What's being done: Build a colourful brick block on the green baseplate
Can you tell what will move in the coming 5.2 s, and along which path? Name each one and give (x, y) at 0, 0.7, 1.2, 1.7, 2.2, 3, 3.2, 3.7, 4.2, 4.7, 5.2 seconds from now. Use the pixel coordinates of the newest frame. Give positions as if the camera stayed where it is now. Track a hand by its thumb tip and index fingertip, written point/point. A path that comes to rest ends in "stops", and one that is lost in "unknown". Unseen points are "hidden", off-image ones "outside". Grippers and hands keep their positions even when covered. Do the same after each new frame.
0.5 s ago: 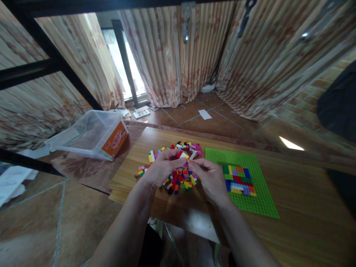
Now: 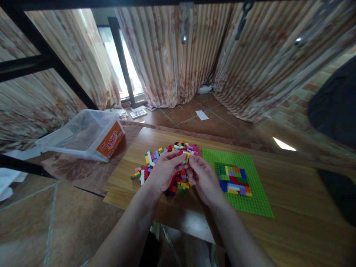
left hand: (190, 155)/(186, 156) (192, 155)/(187, 158) (195, 159)/(190, 162) (190, 158)/(188, 162) (180, 163)/(181, 159) (187, 155)/(187, 154) (188, 153)/(189, 153) (188, 156)/(187, 162) (180, 154)/(183, 156) (188, 158)/(187, 165) (180, 155)/(182, 156)
right hand: (190, 160)/(190, 164) (193, 158)/(193, 165) (190, 160)/(190, 166) (191, 158)/(191, 166) (185, 165)/(182, 160) (182, 165)/(185, 152) (183, 163)/(187, 150) (187, 164)/(183, 152) (184, 164)/(182, 155) (184, 164)/(181, 158) (190, 161)/(185, 154)

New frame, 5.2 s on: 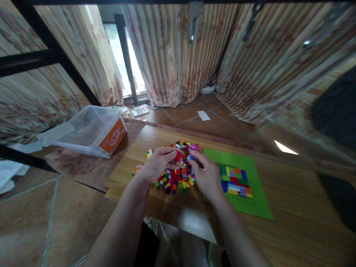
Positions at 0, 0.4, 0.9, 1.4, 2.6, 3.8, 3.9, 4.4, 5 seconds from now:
red brick: (178, 156) (184, 158) (221, 178) (225, 183) stops
left hand: (182, 153)/(183, 154) (188, 157)/(189, 152) (216, 175)/(215, 171) (224, 184)/(226, 188) (221, 181)/(223, 187) (225, 187)/(222, 178) (224, 188)/(223, 178) (194, 157)/(199, 155) (184, 154)/(187, 152)
right hand: (190, 160)/(186, 153) (185, 163)/(183, 153) (221, 183)/(218, 174) (229, 188)/(224, 177) (233, 181)/(232, 173) (244, 178)/(240, 169) (247, 176)/(244, 168) (206, 177)/(203, 167) (193, 172)/(188, 161)

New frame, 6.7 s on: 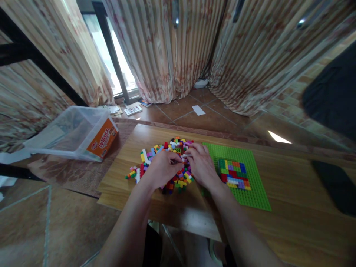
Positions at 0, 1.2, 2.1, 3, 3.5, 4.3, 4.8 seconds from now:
green baseplate with brick block: (235, 174) (235, 174) (235, 174) (235, 174) (235, 174) (246, 184) (245, 191)
narrow white brick: (184, 156) (229, 184) (232, 182) (230, 181) (232, 182) (235, 187) (224, 169)
left hand: (182, 165)/(185, 168) (220, 181)/(224, 183) (222, 182)/(223, 183) (222, 183)/(223, 184) (226, 177)/(222, 184) (228, 181)/(229, 180) (226, 177)/(229, 167)
right hand: (188, 156)/(184, 155) (235, 185)/(230, 180) (243, 182)/(244, 176) (240, 182)/(241, 176) (248, 175)/(244, 170) (255, 169)/(253, 174) (245, 176)/(251, 194)

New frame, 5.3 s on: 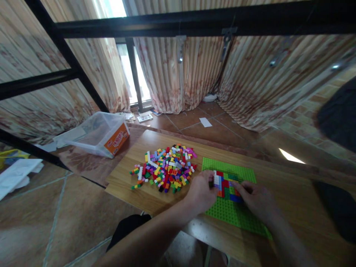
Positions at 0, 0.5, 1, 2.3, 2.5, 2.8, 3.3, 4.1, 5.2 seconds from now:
grey brick: hidden (177, 165) (192, 162) (216, 171) (217, 171) (217, 171) (217, 171) (219, 174) (219, 174)
left hand: (216, 190)/(222, 182) (175, 169)/(184, 167) (191, 165)/(196, 163) (211, 168)/(218, 170) (215, 170)/(220, 172) (216, 170)/(219, 171) (215, 169)/(219, 171) (213, 168)/(217, 168) (218, 170)/(219, 173)
right hand: (232, 182)/(241, 198) (239, 175)/(242, 188) (245, 170)/(241, 176) (223, 172)/(218, 172) (223, 173)/(218, 172) (223, 173)/(218, 172) (222, 173)/(217, 172) (230, 171)/(223, 166) (222, 172)/(219, 173)

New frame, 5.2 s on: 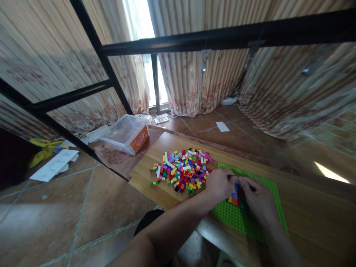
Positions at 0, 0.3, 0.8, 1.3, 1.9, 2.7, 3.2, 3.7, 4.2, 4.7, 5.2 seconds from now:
small pink brick: (155, 167) (155, 167) hidden hidden (207, 171) (205, 168) (198, 165) (203, 166) stops
dark green brick: (151, 170) (151, 170) hidden hidden hidden (207, 166) (208, 181) (209, 197) stops
small yellow brick: hidden hidden hidden hidden hidden hidden (197, 162) (203, 162) (201, 162) (216, 159) (216, 159)
left hand: (235, 176)/(236, 179) (236, 174)/(234, 170) (154, 170)/(153, 161) (155, 169)/(154, 170) (211, 173)/(207, 174) (209, 170)/(204, 174) (199, 167)/(198, 169) (204, 164)/(203, 169) (202, 163)/(199, 170) (201, 166)/(200, 171) (195, 164)/(197, 166)
right hand: (240, 179)/(236, 179) (240, 179)/(236, 180) (241, 180)/(240, 183) (241, 180)/(240, 182) (214, 173)/(210, 164) (213, 163)/(205, 161) (203, 166)/(199, 162) (203, 165)/(202, 166) (203, 166)/(203, 167) (202, 168)/(200, 168) (204, 170)/(201, 166)

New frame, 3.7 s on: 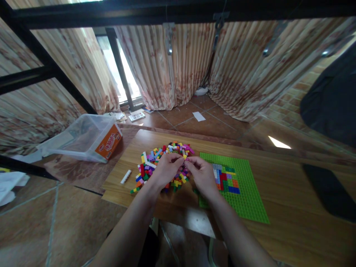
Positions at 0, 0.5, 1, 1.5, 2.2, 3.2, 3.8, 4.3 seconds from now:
small yellow brick: (185, 156) (183, 157) (197, 151) stops
slim white brick: hidden hidden hidden hidden (184, 164) (186, 158) (232, 154) (227, 163)
left hand: (186, 160)/(186, 165) (184, 159)/(182, 166) (183, 162)/(183, 167) (177, 161)/(179, 162) (171, 157)/(176, 161) (187, 162)/(187, 167) (181, 161)/(183, 165) (185, 161)/(186, 162)
right hand: (185, 161)/(184, 162) (185, 162)/(185, 162) (184, 164)/(183, 164) (187, 165)/(183, 162) (189, 165)/(186, 158) (189, 161)/(187, 158) (231, 158)/(230, 152) (231, 163)/(227, 164)

